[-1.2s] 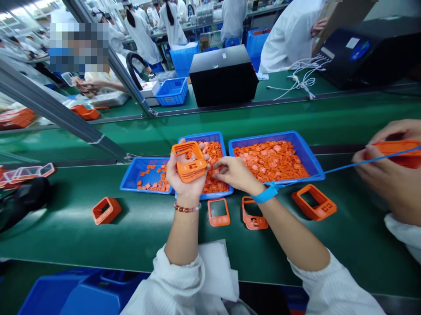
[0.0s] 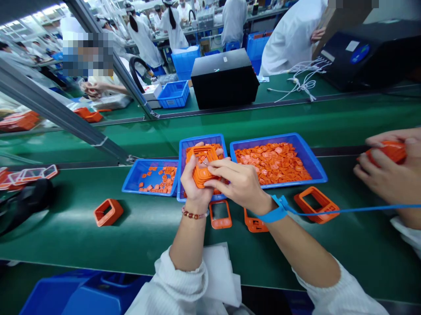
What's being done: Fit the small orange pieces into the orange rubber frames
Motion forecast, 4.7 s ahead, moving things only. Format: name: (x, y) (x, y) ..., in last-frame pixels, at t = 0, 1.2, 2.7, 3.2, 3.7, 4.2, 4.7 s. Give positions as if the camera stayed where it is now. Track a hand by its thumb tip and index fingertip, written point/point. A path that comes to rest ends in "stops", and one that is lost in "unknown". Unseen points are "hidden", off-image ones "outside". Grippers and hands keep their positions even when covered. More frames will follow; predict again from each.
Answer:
stack of orange rubber frames: (203, 166) (205, 171) (196, 168) (201, 171) (202, 171) (196, 164) (191, 163)
orange rubber frame: (205, 164) (208, 171) (197, 165) (205, 170) (205, 171) (221, 179) (219, 215)
left hand: (193, 154)/(203, 140) (186, 161)/(206, 147) (219, 169)/(201, 146) (185, 162)/(206, 143) (182, 162)/(199, 144) (181, 153)/(196, 143) (175, 153)/(190, 143)
right hand: (205, 180)/(206, 175) (203, 197)/(208, 174) unknown

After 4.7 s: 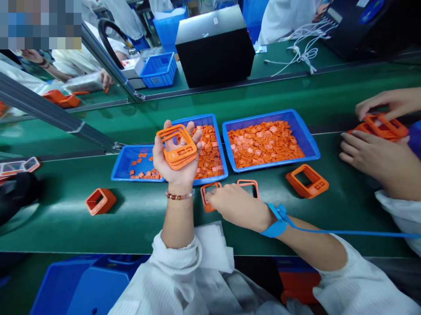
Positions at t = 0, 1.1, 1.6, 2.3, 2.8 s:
stack of orange rubber frames: (178, 146) (179, 146) (178, 146) (182, 146) (202, 147)
orange rubber frame: (178, 143) (179, 144) (178, 143) (182, 143) (202, 144)
left hand: (158, 135)/(173, 122) (159, 135)/(174, 124) (159, 135)/(174, 123) (165, 133)/(179, 125) (190, 134)/(201, 126)
right hand: (220, 199)/(214, 202) (215, 201)/(218, 210) (215, 201)/(217, 213) (260, 130)/(255, 129) (246, 137)/(248, 134)

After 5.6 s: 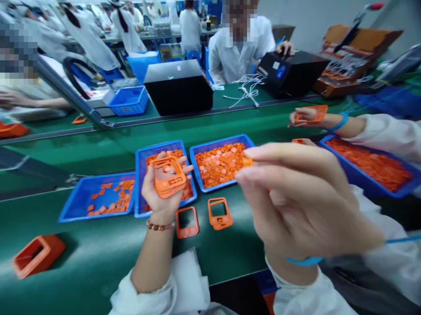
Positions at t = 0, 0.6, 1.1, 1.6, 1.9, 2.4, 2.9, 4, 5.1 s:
stack of orange rubber frames: (168, 176) (169, 178) (168, 180) (166, 181) (165, 180) (168, 182) (159, 188) (159, 187) (160, 183)
orange rubber frame: (168, 173) (169, 175) (168, 177) (164, 179) (163, 178) (166, 179) (160, 186) (160, 187) (161, 182)
left hand: (153, 166)/(167, 158) (153, 165)/(167, 159) (150, 167)/(164, 159) (147, 166)/(166, 160) (146, 165)/(163, 158) (146, 166)/(168, 158) (138, 172)/(164, 155) (130, 172)/(155, 150) (134, 171)/(150, 151)

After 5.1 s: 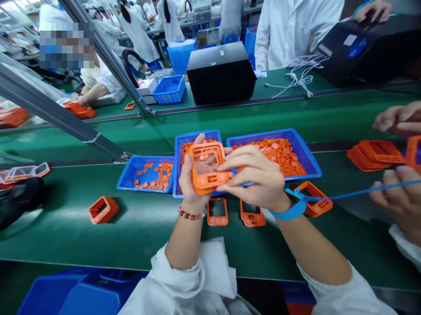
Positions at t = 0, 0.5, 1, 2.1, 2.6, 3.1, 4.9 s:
stack of orange rubber frames: (209, 167) (192, 161) (189, 159) (204, 167) (208, 163) (205, 167) (201, 166)
orange rubber frame: (210, 166) (192, 157) (190, 155) (205, 164) (208, 161) (205, 165) (205, 172)
left hand: (185, 151)/(198, 133) (173, 147)/(184, 133) (169, 147)/(181, 134) (193, 146)/(201, 137) (195, 147)/(202, 137) (191, 149)/(201, 143) (188, 152)/(211, 137)
right hand: (218, 185)/(232, 189) (214, 174)/(211, 177) (206, 176)/(205, 178) (213, 169)/(208, 170) (207, 169)/(210, 170) (203, 176)/(208, 172) (203, 187)/(215, 155)

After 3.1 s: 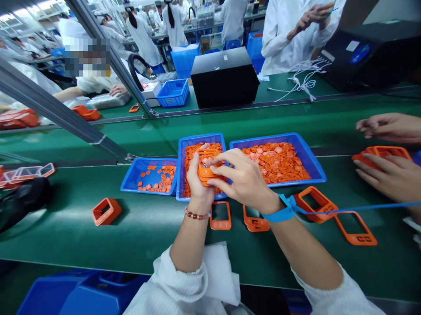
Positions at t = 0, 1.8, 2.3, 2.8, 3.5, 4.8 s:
stack of orange rubber frames: (209, 171) (206, 170) (209, 170) (211, 170) (210, 168) (201, 164)
orange rubber frame: (210, 169) (211, 176) (210, 176) (213, 172) (234, 176) (222, 217)
left hand: (196, 153)/(206, 147) (194, 156)/(216, 142) unknown
right hand: (208, 180)/(213, 176) (209, 191)/(224, 161) (209, 190)/(245, 155) (211, 189)/(210, 166) (228, 196)/(216, 160) (230, 198)/(222, 182)

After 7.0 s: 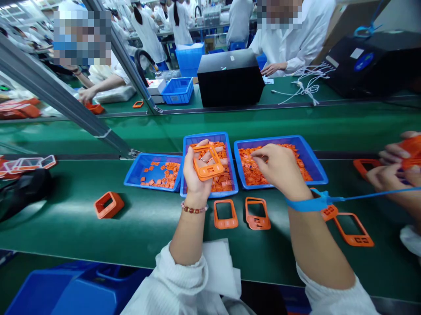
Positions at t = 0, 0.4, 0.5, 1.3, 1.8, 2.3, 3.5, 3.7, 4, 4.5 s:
stack of orange rubber frames: (208, 162) (208, 161) (208, 162) (207, 161) (201, 160) (209, 162) (213, 168) (214, 171) stops
left hand: (191, 146)/(208, 140) (192, 146)/(208, 142) (193, 146)/(208, 141) (188, 146)/(205, 138) (184, 148)/(198, 142) (194, 147)/(210, 141) (193, 148)/(216, 140) (192, 152)/(218, 140) stops
right hand: (256, 156)/(249, 157) (223, 175)/(220, 177) (218, 176)/(216, 177) (217, 174)/(211, 175) (229, 170)/(224, 164) (218, 174)/(209, 171) (217, 182)/(214, 173) (215, 190)/(216, 181) (212, 195)/(216, 185) (211, 198)/(218, 186)

